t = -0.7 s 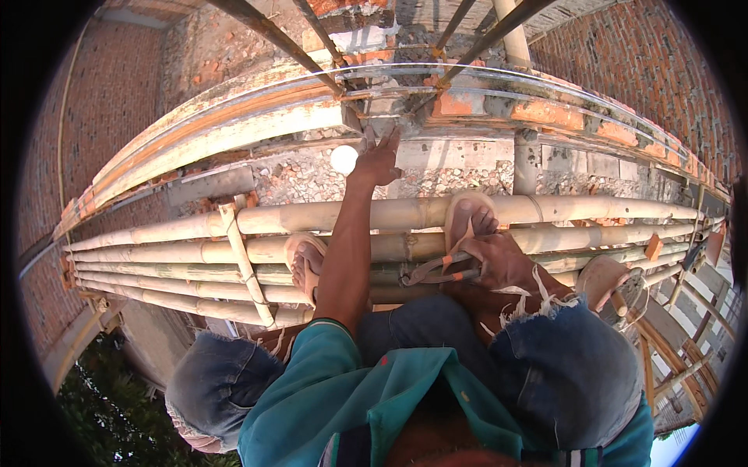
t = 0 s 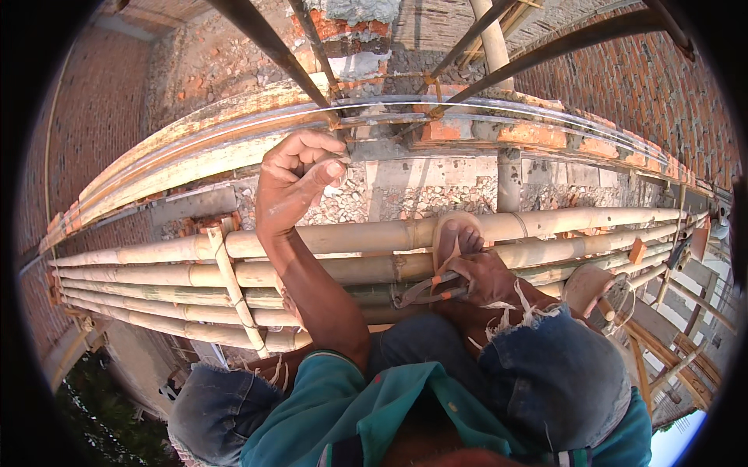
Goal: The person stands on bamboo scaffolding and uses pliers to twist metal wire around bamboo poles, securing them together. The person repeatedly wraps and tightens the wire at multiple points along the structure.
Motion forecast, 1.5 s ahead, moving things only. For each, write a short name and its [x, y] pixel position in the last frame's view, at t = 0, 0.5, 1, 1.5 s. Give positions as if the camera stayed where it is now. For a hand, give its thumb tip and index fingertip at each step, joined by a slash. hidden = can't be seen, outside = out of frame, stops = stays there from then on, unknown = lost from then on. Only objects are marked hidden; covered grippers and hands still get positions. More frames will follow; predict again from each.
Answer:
pliers with orange-marked handles: [428, 291] [428, 289] [431, 288] [435, 276]
small piece of tie wire: [345, 161] [335, 128] [328, 119] hidden
left hand: [345, 156]/[342, 145] [335, 118]/[333, 105] [333, 113]/[336, 106] [181, 158]/[175, 169]
right hand: [450, 291]/[446, 274] [455, 287]/[444, 272] [453, 293]/[447, 269] [436, 269]/[446, 253]

